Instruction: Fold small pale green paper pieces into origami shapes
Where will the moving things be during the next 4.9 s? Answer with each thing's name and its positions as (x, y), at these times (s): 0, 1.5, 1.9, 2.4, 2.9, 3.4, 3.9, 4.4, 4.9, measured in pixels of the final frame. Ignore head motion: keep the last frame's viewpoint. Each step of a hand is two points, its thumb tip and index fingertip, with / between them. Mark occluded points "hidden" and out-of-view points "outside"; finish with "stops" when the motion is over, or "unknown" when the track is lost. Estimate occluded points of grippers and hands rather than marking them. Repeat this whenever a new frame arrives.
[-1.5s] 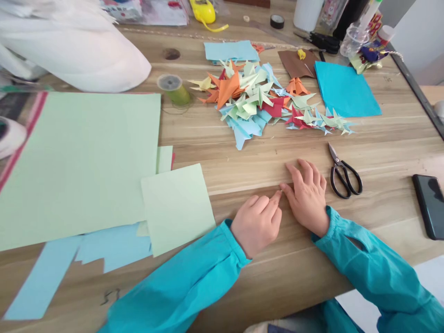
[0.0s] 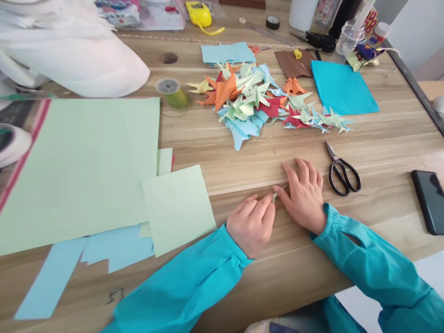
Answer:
small folded pale green paper: (275, 195) (279, 193) (278, 193) (275, 199) (268, 204) (269, 212) (263, 223) (274, 217) (269, 220)
left hand: (273, 208)/(276, 202) (279, 214)/(281, 204) (278, 213)/(278, 205) (277, 212)/(279, 204) (271, 210)/(273, 202) (273, 211)/(271, 209) (274, 227)/(274, 217) (273, 225)/(278, 214) (277, 228)/(276, 220)
right hand: (277, 186)/(285, 165) (291, 183)/(285, 165) (290, 182)/(284, 165) (278, 195)/(273, 192) (277, 198)/(276, 199) (275, 212)/(275, 208) (271, 223)/(280, 220) (274, 221)/(281, 216) (281, 217)/(277, 216)

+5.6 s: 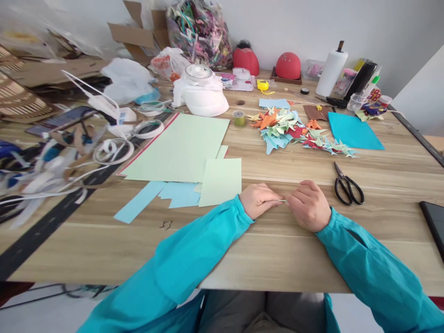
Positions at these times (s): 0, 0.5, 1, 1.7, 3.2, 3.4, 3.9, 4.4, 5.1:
small folded pale green paper: (281, 201) (279, 197) (283, 198) (276, 201) hidden hidden (286, 208) (282, 207) (280, 199)
left hand: (283, 205)/(287, 203) (282, 202)/(285, 198) (282, 199)/(284, 202) (286, 198)/(283, 200) (283, 214)/(279, 215) (283, 213)/(279, 214) (283, 209)/(282, 209) (281, 207)/(278, 210) (277, 199)/(273, 202)
right hand: (289, 202)/(287, 205) (291, 200)/(288, 202) (290, 199)/(289, 201) (285, 204)/(295, 217) (285, 214)/(292, 220) (285, 213)/(292, 220) (285, 211)/(285, 209) (289, 208)/(286, 211) (292, 200)/(287, 202)

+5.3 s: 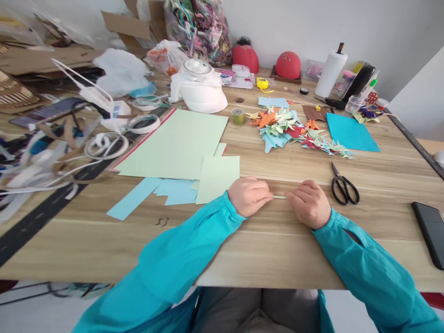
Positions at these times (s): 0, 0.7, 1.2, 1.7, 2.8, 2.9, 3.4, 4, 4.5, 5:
small folded pale green paper: (280, 197) (281, 185) (290, 192) (280, 198) (279, 200) (280, 200) (280, 198) (280, 199) (280, 202) (281, 203)
left hand: (275, 198)/(271, 199) (274, 196)/(268, 202) (290, 207)/(284, 207) (286, 203)/(287, 198) (280, 200)/(279, 200) (279, 200)/(278, 201) (277, 198)/(275, 197) (274, 194)/(267, 201) (279, 201)/(278, 199) (281, 204)/(281, 203)
right hand: (290, 198)/(286, 199) (291, 191)/(292, 182) (289, 194)/(292, 206) (283, 206)/(283, 206) (285, 202)/(286, 204) (285, 202)/(287, 204) (287, 200)/(288, 204) (288, 200)/(288, 204) (286, 202)/(285, 205) (287, 203)/(287, 208)

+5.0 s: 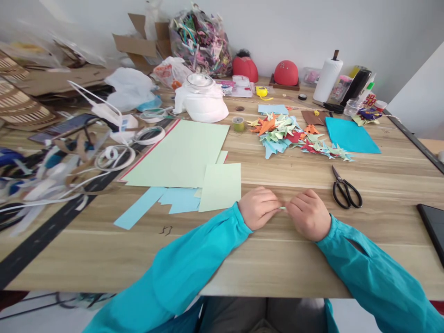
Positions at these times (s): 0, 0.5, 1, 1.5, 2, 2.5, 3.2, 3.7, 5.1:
left hand: (282, 210)/(282, 208) (280, 214)/(274, 217) (281, 210)/(280, 209) (281, 209)/(274, 210) (280, 209)/(270, 213) (279, 208)/(275, 209) (279, 207)/(278, 205) (278, 204)/(269, 205) (278, 202)/(276, 204)
right hand: (288, 209)/(289, 213) (286, 213)/(287, 219) (289, 208)/(287, 213) (289, 207)/(286, 211) (289, 207)/(286, 211) (290, 205)/(286, 208) (290, 204)/(287, 206) (289, 202)/(289, 206) (285, 205)/(286, 204)

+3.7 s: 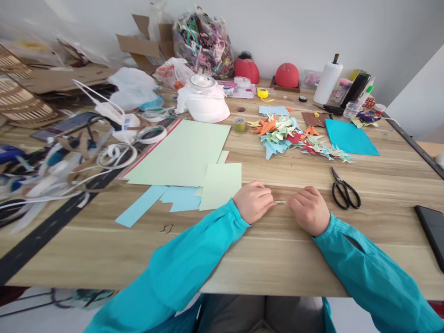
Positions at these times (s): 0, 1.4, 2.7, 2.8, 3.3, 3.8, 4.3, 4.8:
left hand: (278, 204)/(269, 205) (278, 202)/(276, 204) (280, 206)/(280, 208) (281, 207)/(281, 210) (279, 204)/(280, 203) (278, 206)/(281, 208) (281, 209)/(281, 212) (278, 209)/(280, 211)
right hand: (288, 202)/(289, 206) (285, 205)/(286, 204) (282, 209)/(286, 213) (283, 210)/(288, 217) (286, 205)/(289, 207) (285, 207)/(286, 210) (285, 209)/(288, 216) (287, 210)/(289, 216)

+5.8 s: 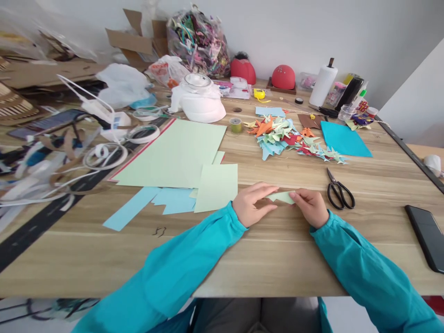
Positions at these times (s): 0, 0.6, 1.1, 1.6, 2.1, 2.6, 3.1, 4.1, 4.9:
small folded pale green paper: (282, 197) (286, 179) (301, 171) (288, 181) (284, 182) (292, 184) stops
left hand: (278, 205)/(282, 191) (276, 187)/(276, 184) (296, 185)/(299, 182) (287, 184)/(289, 171) (285, 177)/(283, 175) (294, 193)/(298, 185) (294, 190)/(294, 184) stops
right hand: (290, 194)/(289, 206) (295, 190)/(299, 184) (299, 184)/(297, 181) (297, 179)/(294, 180) (293, 185)/(292, 170) (298, 182)/(295, 176) (293, 190)/(297, 186) stops

